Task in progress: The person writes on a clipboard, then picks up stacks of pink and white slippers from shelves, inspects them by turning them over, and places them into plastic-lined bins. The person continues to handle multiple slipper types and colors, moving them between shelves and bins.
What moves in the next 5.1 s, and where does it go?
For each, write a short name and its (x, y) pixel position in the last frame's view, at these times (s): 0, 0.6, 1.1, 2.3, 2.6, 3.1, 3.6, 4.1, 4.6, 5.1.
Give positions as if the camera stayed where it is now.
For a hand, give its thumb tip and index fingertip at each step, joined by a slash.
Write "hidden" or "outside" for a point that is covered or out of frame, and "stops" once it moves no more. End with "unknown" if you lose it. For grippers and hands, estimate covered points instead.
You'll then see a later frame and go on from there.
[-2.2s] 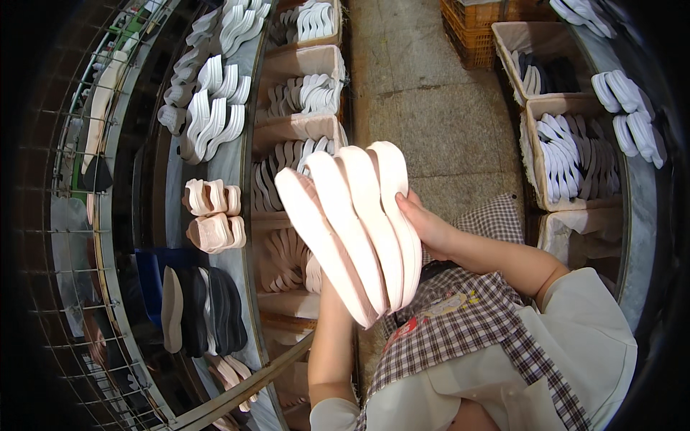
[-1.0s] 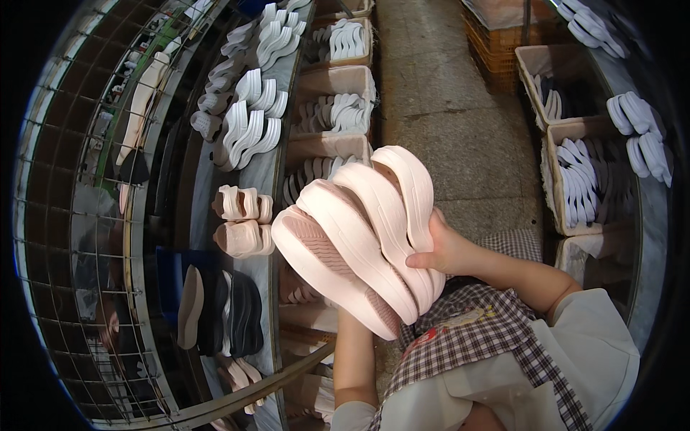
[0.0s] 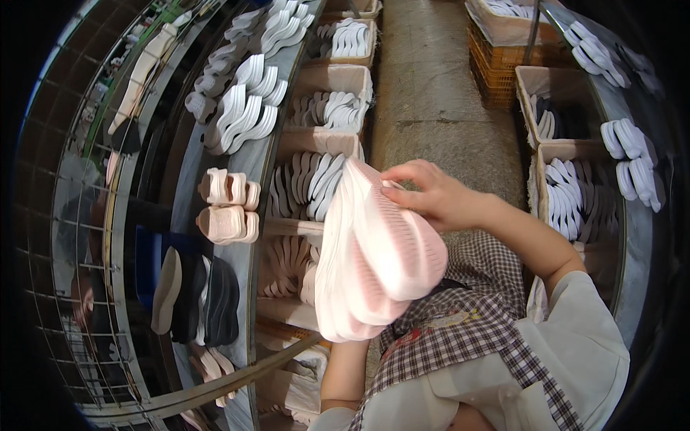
stack of pink slipper soles: (375, 253) (359, 245) (354, 245) (341, 242) (340, 242) (341, 242) (337, 247) (338, 253) (340, 267) (339, 263)
left hand: (354, 251)/(373, 224) (317, 268)/(333, 243) (313, 271)/(313, 242) (297, 275)/(301, 241) (295, 275)/(300, 242) (297, 276)/(300, 244) (292, 279)/(306, 246) (319, 289)/(301, 250) (339, 304)/(301, 269) (300, 271)/(313, 246)
right hand: (409, 215)/(381, 187) (425, 215)/(397, 199) (418, 205)/(394, 195) (406, 207)/(370, 192) (407, 205)/(369, 191) (407, 205)/(370, 191) (401, 215)/(367, 197) (399, 229)/(366, 210) (401, 236)/(380, 221) (390, 257)/(364, 223)

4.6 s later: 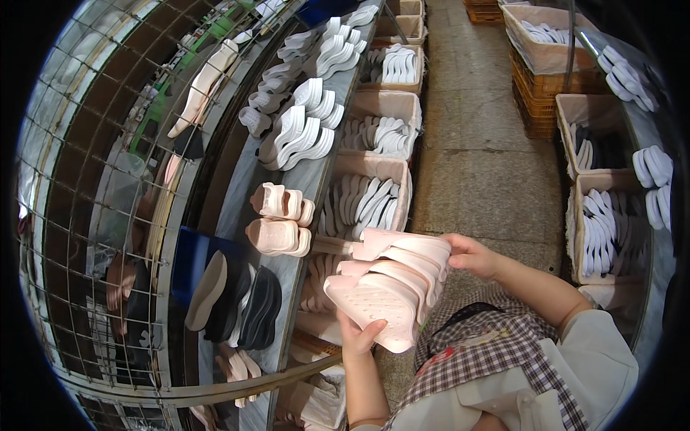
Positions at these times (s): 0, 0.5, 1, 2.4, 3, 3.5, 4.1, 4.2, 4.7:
stack of pink slipper soles: (388, 286) (388, 282) (433, 228) (424, 268) (411, 280) (410, 260) (422, 259) (425, 260) (421, 265)
pair of pink slipper soles: (267, 200) (267, 200) (267, 200) (267, 200) (267, 200) (272, 197) (379, 253) (381, 255) (374, 265)
left hand: (383, 320)/(350, 285) (349, 286)/(363, 265) (353, 286)/(376, 257) (353, 289)/(369, 257) (362, 260)/(330, 236) (280, 234)/(263, 224) (398, 333)/(380, 315) (403, 334)/(385, 317) (409, 347)/(381, 331)
right hand: (447, 261)/(429, 246) (437, 279)/(414, 247) (471, 217)/(432, 215) (466, 255)/(432, 250) (437, 258)/(415, 246) (431, 241)/(416, 228) (436, 241)/(424, 224) (438, 241)/(425, 223) (441, 244)/(426, 225)

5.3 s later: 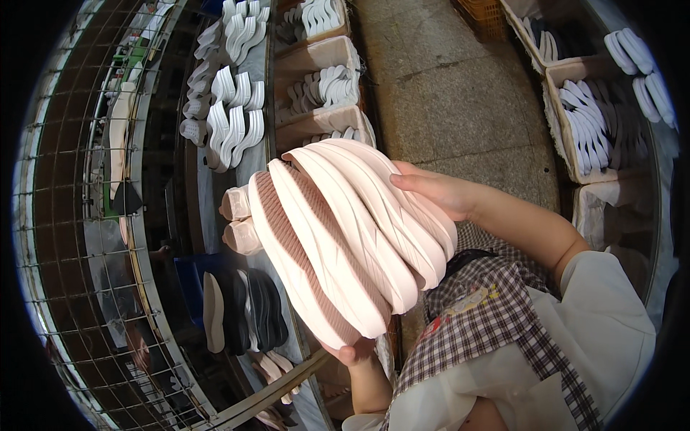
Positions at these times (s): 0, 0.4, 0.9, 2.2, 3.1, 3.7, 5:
stack of pink slipper soles: (372, 228) (376, 232) (376, 233) (382, 230) (432, 276) (323, 248) (342, 246)
pair of pink slipper soles: (296, 264) (295, 265) (297, 263) (342, 251) (437, 298) (313, 250) (329, 243)
left hand: (346, 350)/(317, 300) (336, 349)/(321, 297) (325, 352)/(321, 300) (405, 331)/(360, 294) (397, 298)/(400, 277) (325, 275)/(314, 279) (322, 239)/(323, 244)
right hand: (389, 179)/(371, 172) (391, 163)/(365, 174) (388, 172)/(367, 178) (398, 168)/(376, 179) (425, 253)/(428, 270) (480, 226)/(483, 229) (500, 235)/(504, 238)

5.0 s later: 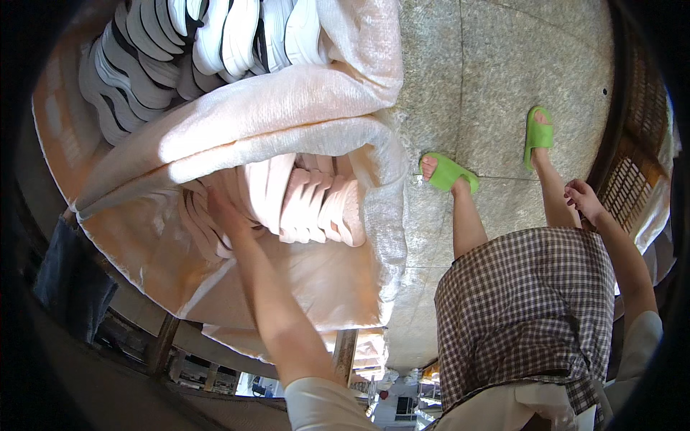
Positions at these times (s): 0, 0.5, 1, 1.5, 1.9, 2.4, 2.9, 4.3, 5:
stack of pink slipper soles: (257, 194) (251, 203) (219, 262) stops
left hand: (211, 191)/(218, 188) (225, 201)/(211, 202) (466, 360)/(454, 330) (577, 274)/(546, 263) unknown
right hand: (568, 190)/(567, 192) (550, 200)/(547, 196) (576, 318)/(581, 293) (646, 239)/(639, 240) unknown

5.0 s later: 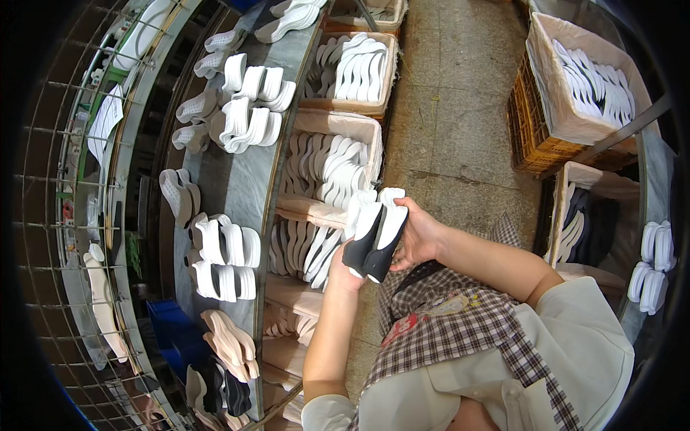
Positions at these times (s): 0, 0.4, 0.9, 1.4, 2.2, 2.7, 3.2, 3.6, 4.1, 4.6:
white soles with black tread: (374, 234) (362, 218) (348, 201) (345, 199) (366, 233) (363, 225) (320, 247) (312, 249) (309, 247) (319, 244)
left hand: (359, 231)/(370, 218) (348, 229)/(352, 209) (346, 221)/(355, 198) (343, 218)/(351, 192) (350, 220)/(355, 202) (364, 224)/(383, 209) (318, 255)/(341, 219) (310, 250)/(324, 217) (310, 244)/(323, 216) (318, 232)/(345, 219)
right hand: (394, 198)/(373, 225) (384, 200)/(359, 207) (392, 220)/(368, 190) (396, 234)/(374, 191) (403, 210)/(371, 193) (402, 244)/(389, 198) (479, 168)/(432, 141) (458, 180)/(419, 147) (413, 213)/(383, 172) (364, 261)/(345, 220)

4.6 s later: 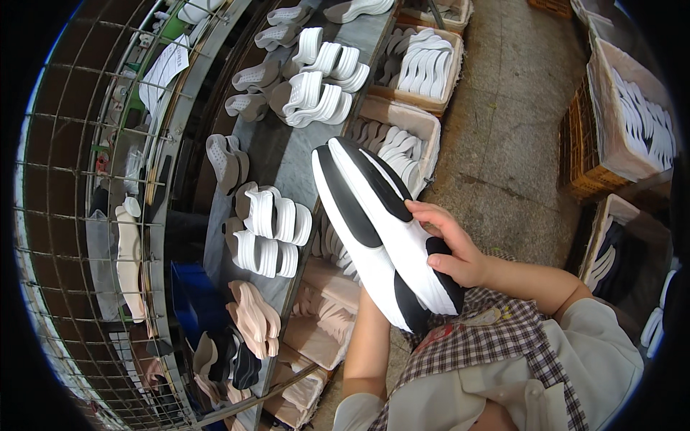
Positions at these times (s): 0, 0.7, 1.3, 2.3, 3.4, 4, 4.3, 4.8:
white soles with black tread: (385, 235) (232, 279) (225, 220) (482, 321) (346, 282) (359, 237) stops
stack of white slipper soles: (276, 214) (276, 214) (283, 220) (480, 272) (358, 249) (379, 248) stops
left hand: (382, 222)/(409, 213) (230, 272)/(231, 252) (226, 201)/(235, 198) (399, 315)/(363, 260) (348, 312)/(338, 307) (363, 277)/(347, 264) (362, 256)/(350, 245) (355, 253)/(339, 241)
right hand: (430, 259)/(417, 215) (341, 215)/(342, 203) (316, 199)/(309, 218) (490, 250)/(467, 264) (394, 206)/(396, 208) (441, 270)/(442, 272) (451, 268)/(451, 269) (458, 274)/(459, 274)

